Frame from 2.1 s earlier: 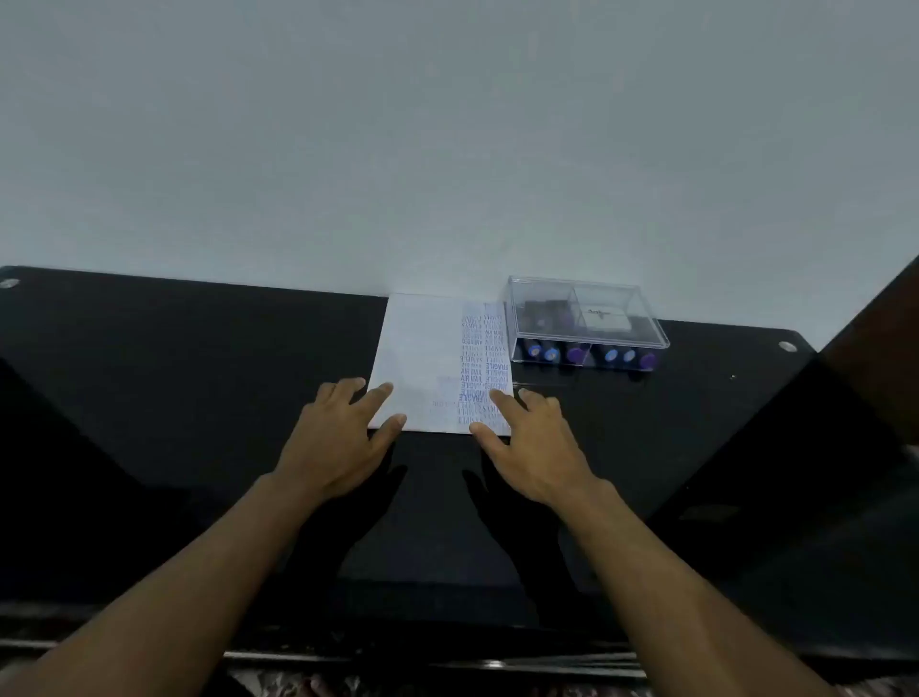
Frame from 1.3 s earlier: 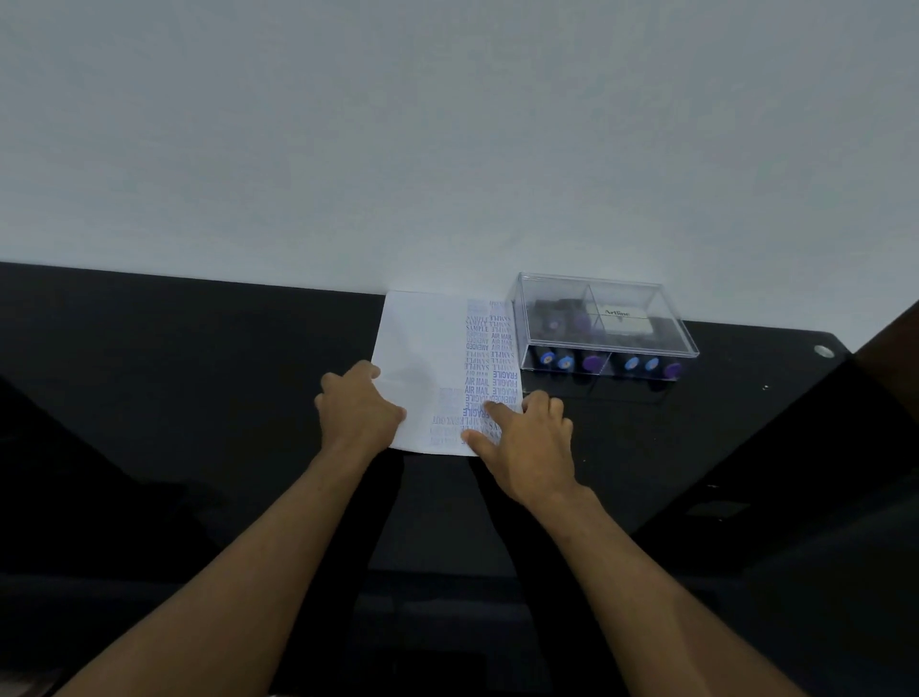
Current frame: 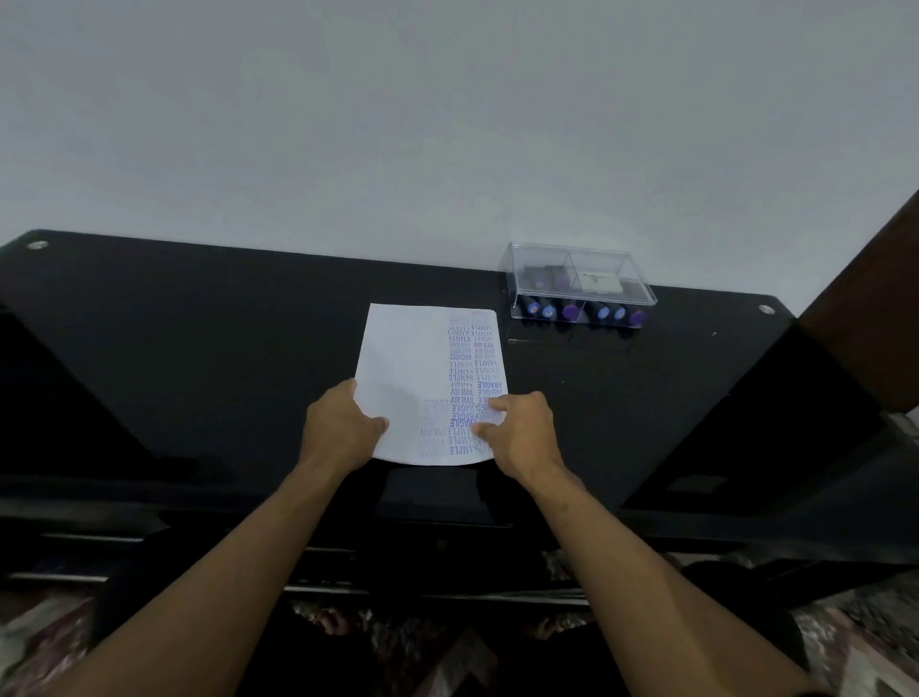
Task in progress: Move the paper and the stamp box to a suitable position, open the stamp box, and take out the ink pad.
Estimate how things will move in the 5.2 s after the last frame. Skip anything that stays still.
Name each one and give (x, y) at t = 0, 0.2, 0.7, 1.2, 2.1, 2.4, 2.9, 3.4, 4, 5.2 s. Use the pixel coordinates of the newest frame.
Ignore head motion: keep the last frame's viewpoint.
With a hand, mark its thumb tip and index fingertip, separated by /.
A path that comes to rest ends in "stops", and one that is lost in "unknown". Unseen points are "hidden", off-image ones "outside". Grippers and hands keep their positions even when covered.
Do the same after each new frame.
stack of white paper with blue stamp marks: (431, 382) (433, 392) (434, 395) (415, 393) stops
clear plastic stamp box: (577, 292) (577, 292) (577, 292) (577, 292) (577, 292) (573, 287) (582, 312) (583, 384) (592, 415) (587, 409)
clear plastic box lid: (579, 273) (579, 273) (579, 273) (579, 273) (579, 273) (577, 269) (589, 291) (592, 362) (603, 395) (598, 390)
left hand: (384, 416)/(370, 396) (381, 426)/(365, 403) (382, 430)/(360, 411) (406, 416)/(386, 387) (550, 279)/(534, 260) (549, 273)/(536, 257) (557, 296)/(539, 278) (555, 368)/(535, 341) (560, 405)/(538, 370) (558, 392)/(528, 360)
right hand: (478, 425)/(496, 400) (480, 438)/(500, 412) (476, 434)/(498, 407) (467, 428)/(487, 410) (617, 281)/(636, 268) (614, 280)/(623, 269) (629, 301)/(641, 290) (641, 374)/(653, 357) (653, 411)/(669, 391) (646, 395)/(661, 376)

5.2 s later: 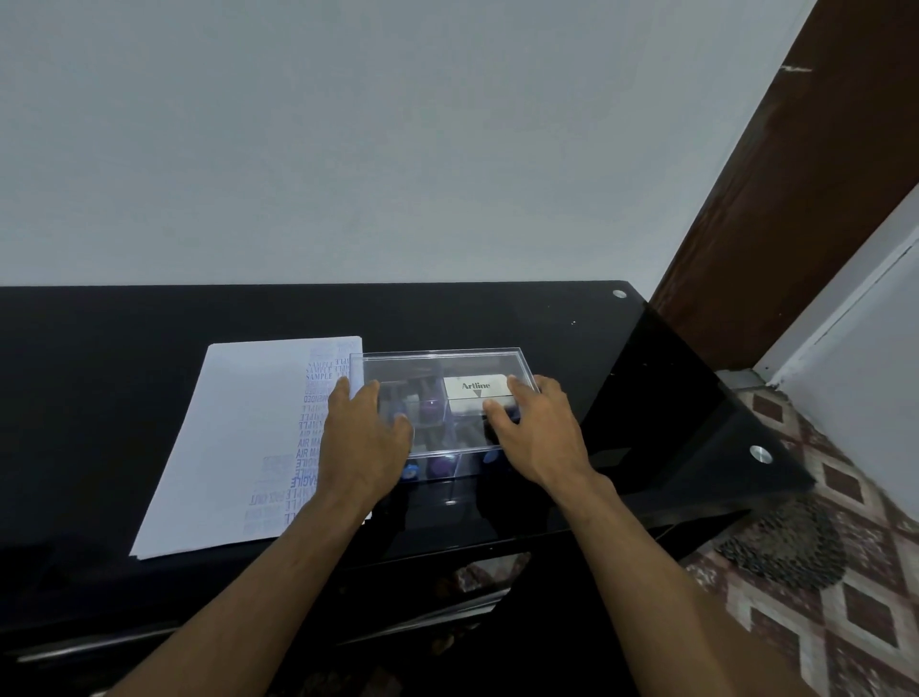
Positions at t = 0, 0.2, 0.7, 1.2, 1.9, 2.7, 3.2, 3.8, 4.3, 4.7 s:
clear plastic box lid: (445, 400) (446, 399) (388, 376) (183, 376) (92, 379) (84, 384) stops
left hand: (404, 408)/(373, 378) (404, 408)/(371, 376) (333, 387)/(306, 361) (100, 393)/(82, 384) outside outside (137, 368)/(121, 349) (399, 380)/(392, 354) (458, 383)/(466, 362) (456, 387)/(464, 363)
right hand: (492, 397)/(510, 375) (490, 396)/(510, 376) (435, 367)/(453, 360) (218, 365)/(256, 349) (90, 387)/(140, 362) (69, 393)/(120, 362) (198, 373)/(238, 347) (444, 379)/(461, 373) (492, 381)/(504, 387) (479, 377)/(500, 382)

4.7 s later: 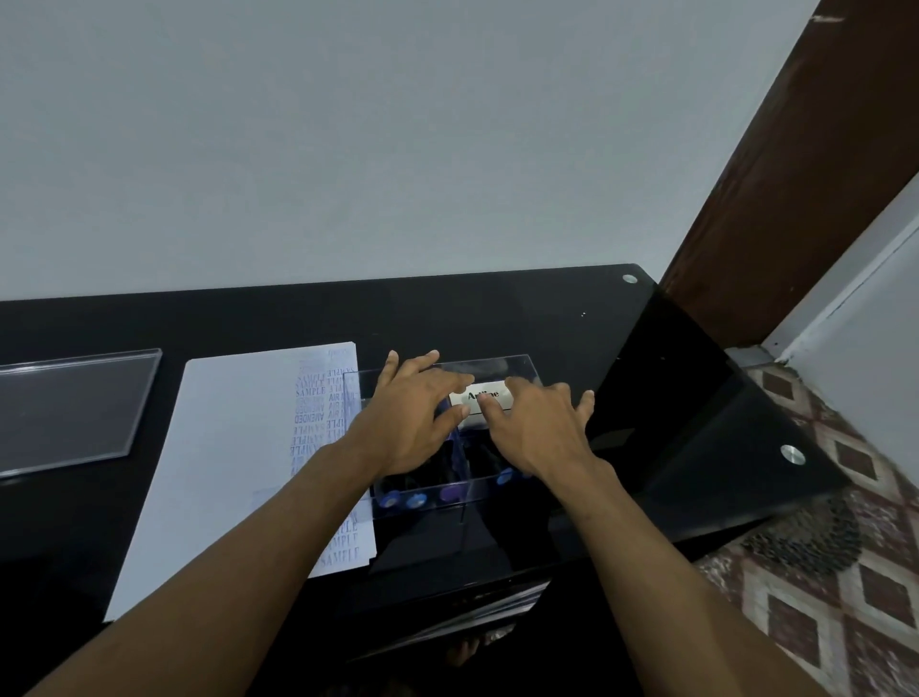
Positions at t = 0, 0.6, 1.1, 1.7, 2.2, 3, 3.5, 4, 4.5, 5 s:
Artline ink pad with white lid: (482, 400) (484, 390) (486, 383) (486, 371) (392, 377) outside outside outside outside outside
left hand: (463, 402)/(470, 373) (464, 402)/(475, 390) (457, 387)/(457, 369) (464, 392)/(447, 357) (360, 403)/(347, 365) outside outside outside outside outside
right hand: (488, 390)/(510, 390) (500, 389)/(505, 374) (513, 377)/(520, 360) (501, 390)/(518, 365) (411, 400)/(427, 372) outside/(12, 495) outside outside outside outside/(13, 494)

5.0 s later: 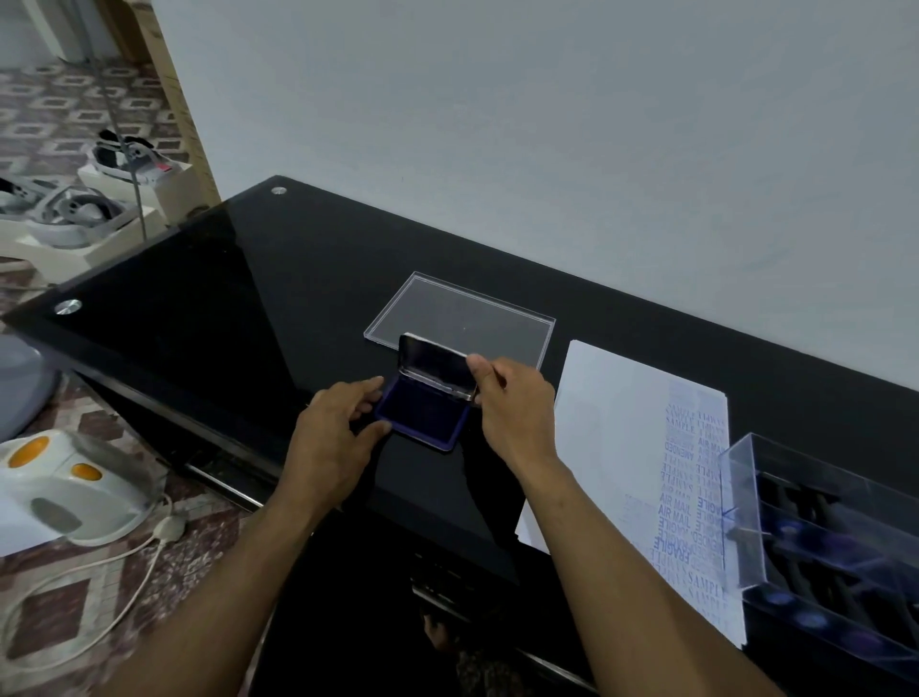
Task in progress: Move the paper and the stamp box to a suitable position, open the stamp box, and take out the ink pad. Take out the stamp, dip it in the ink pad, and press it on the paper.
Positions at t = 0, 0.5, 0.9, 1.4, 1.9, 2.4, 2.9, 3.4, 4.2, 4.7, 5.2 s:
black rubber stamp with purple knob: hidden hidden hidden hidden hidden hidden (793, 517) (791, 509) (879, 501) (869, 512) (658, 430)
left hand: (388, 427)/(384, 375) (384, 423)/(385, 391) (384, 424)/(381, 387) (413, 427)/(406, 385) (703, 453)/(695, 406) (793, 492)/(785, 447) (793, 492)/(773, 448) (789, 491)/(769, 448) (794, 493)/(771, 448) (800, 494)/(771, 440) (585, 448)/(565, 391)
right hand: (476, 351)/(480, 395) (489, 368)/(483, 387) (477, 379)/(480, 374) (530, 412)/(529, 416) (794, 482)/(779, 481) (852, 513)/(847, 546) (810, 504)/(826, 534) (804, 492)/(814, 526) (873, 498)/(876, 488) (867, 503)/(874, 480) (658, 426)/(659, 401)

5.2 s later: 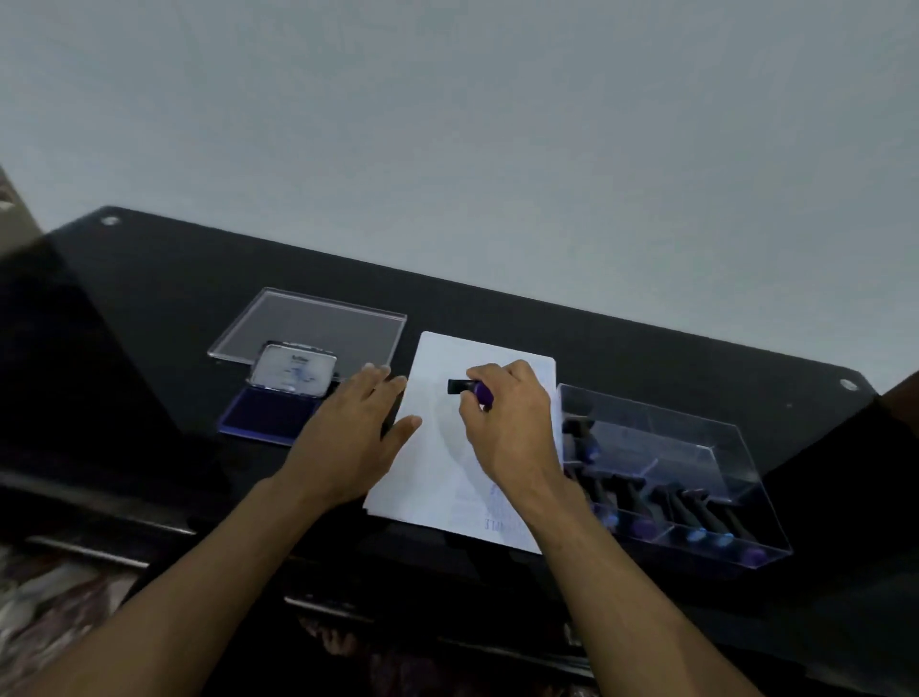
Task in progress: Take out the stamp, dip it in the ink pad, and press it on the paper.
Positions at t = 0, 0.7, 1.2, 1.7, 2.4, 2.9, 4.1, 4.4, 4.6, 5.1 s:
black rubber stamp with purple knob: (472, 391) (299, 391) (278, 389) (270, 392) (269, 392) (268, 393) (267, 393) (301, 386) (373, 393) (484, 442)
left hand: (417, 417)/(401, 372) (230, 430)/(217, 400) (217, 435)/(210, 404) (217, 433)/(211, 402) (216, 432)/(210, 400) (215, 433)/(210, 401) (216, 434)/(212, 399) (235, 418)/(226, 378) (311, 415)/(302, 374) (439, 443)/(434, 396)
right hand: (470, 386)/(471, 366) (291, 387)/(287, 361) (269, 377)/(266, 363) (257, 383)/(260, 366) (255, 385)/(257, 370) (255, 384)/(257, 367) (257, 388)/(255, 369) (303, 380)/(298, 357) (377, 391)/(369, 365) (482, 436)/(483, 408)

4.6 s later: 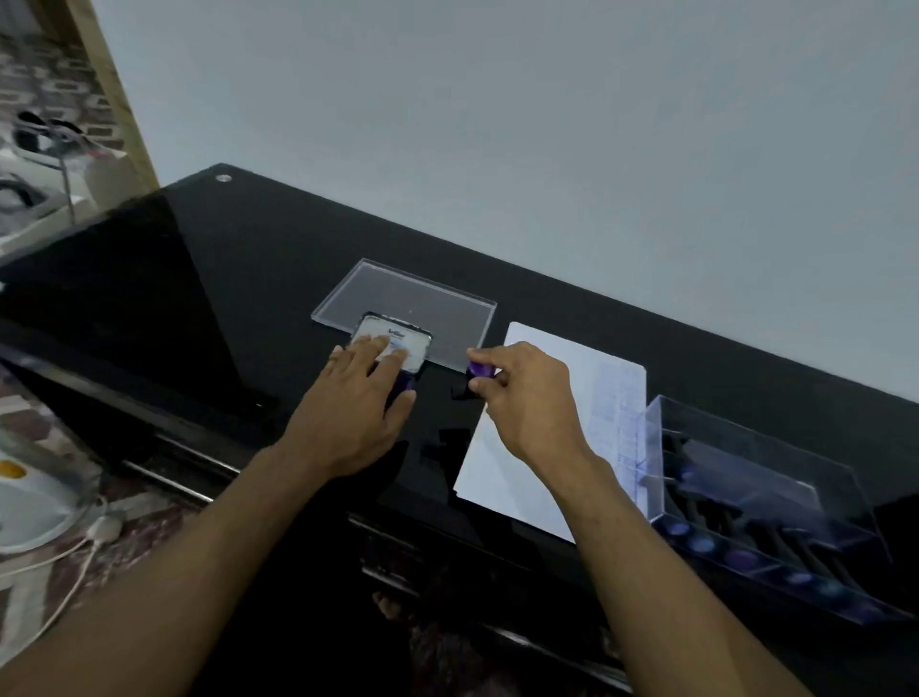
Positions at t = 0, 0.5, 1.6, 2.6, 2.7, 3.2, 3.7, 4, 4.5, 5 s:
black rubber stamp with purple knob: (474, 378) (584, 443) (585, 431) (579, 433) (579, 433) (578, 432) (577, 433) (578, 434) (621, 415) (619, 415)
left hand: (410, 391)/(399, 349) (529, 436)/(524, 388) (541, 425)/(539, 389) stops
right hand: (480, 376)/(473, 349) (584, 436)/(586, 408) (583, 421)/(585, 399) (576, 425)/(578, 400) (575, 426)/(577, 402) (574, 425)/(576, 404) (574, 427)/(575, 406) (576, 426)/(577, 403) (636, 405)/(640, 391) (637, 407)/(640, 394)

